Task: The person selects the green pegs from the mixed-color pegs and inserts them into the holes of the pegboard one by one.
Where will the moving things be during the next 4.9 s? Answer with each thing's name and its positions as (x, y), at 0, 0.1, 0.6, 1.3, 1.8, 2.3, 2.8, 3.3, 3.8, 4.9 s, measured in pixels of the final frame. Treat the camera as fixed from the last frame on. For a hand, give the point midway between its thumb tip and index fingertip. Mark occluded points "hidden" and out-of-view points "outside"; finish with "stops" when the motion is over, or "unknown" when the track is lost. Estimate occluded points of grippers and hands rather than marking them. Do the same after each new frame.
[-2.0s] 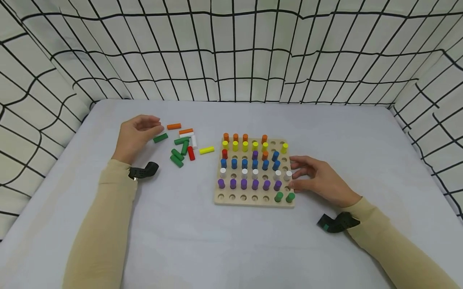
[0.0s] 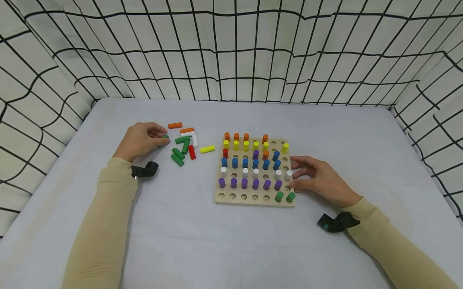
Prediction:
green peg: (163, 136) (164, 135) (162, 130) (160, 126) (159, 118) (168, 115) (180, 119) (204, 134) (222, 147) (258, 176)
left hand: (160, 138) (160, 136) (159, 132) (155, 122) (155, 113) (162, 110) (175, 115) (198, 132) (215, 146) (250, 178)

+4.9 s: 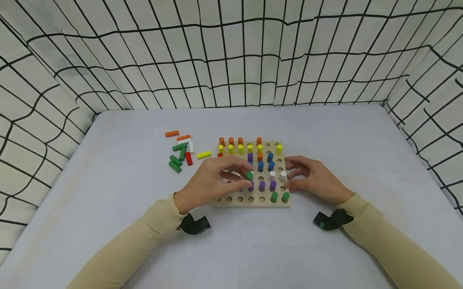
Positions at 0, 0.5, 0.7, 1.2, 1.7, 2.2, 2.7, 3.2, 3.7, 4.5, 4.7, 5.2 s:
green peg: (250, 177) (259, 188) (260, 190) (264, 196) stops
left hand: (241, 179) (251, 190) (253, 192) (258, 197) (258, 199) (258, 198) (258, 197) (257, 197) (257, 197) (246, 187) (239, 183) (216, 167)

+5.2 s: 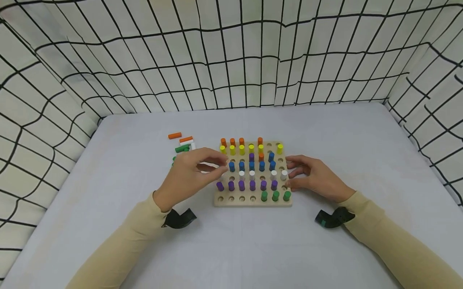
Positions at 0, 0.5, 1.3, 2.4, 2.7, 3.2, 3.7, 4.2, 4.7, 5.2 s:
green peg: (178, 167) (178, 167) (178, 167) (178, 169) (178, 169) (180, 170) (181, 172) (183, 170) (185, 169) (189, 170)
left hand: (217, 167) (189, 146) (174, 153) (171, 164) (172, 165) (175, 171) (177, 174) (179, 173) (179, 172) (184, 174)

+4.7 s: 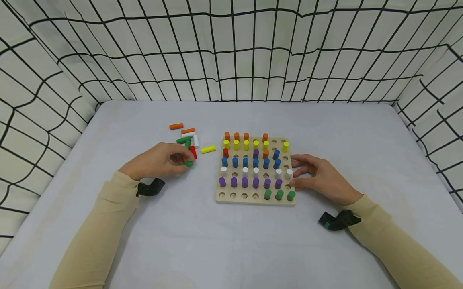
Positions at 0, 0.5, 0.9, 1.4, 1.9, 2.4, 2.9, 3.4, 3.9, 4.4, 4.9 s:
green peg: (188, 164) (192, 165) (196, 166) (204, 168) (212, 166) (222, 166) (238, 174) (251, 185) (256, 190) (258, 193) (259, 195)
left hand: (181, 166) (186, 168) (190, 170) (197, 172) (203, 168) (213, 168) (230, 176) (243, 187) (248, 192) (250, 194) (252, 196)

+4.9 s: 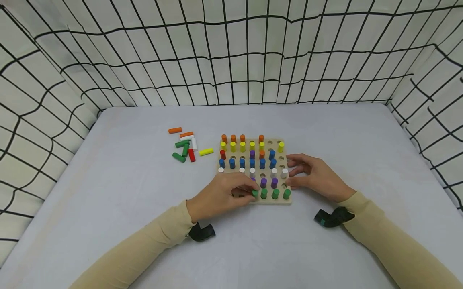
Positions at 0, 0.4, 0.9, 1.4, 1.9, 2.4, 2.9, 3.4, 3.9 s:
left hand: (247, 195) (247, 195) (246, 195) (241, 190) (235, 184) (223, 174) (213, 168) (197, 157) (184, 151)

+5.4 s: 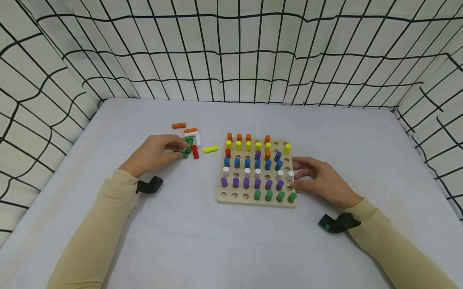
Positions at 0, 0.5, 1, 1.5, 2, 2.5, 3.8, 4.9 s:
green peg: (183, 154) (183, 156) (185, 160) (188, 158) (194, 156) (202, 157) (220, 167) (254, 191)
left hand: (177, 153) (176, 157) (181, 162) (183, 161) (188, 159) (196, 161) (211, 171) (240, 193)

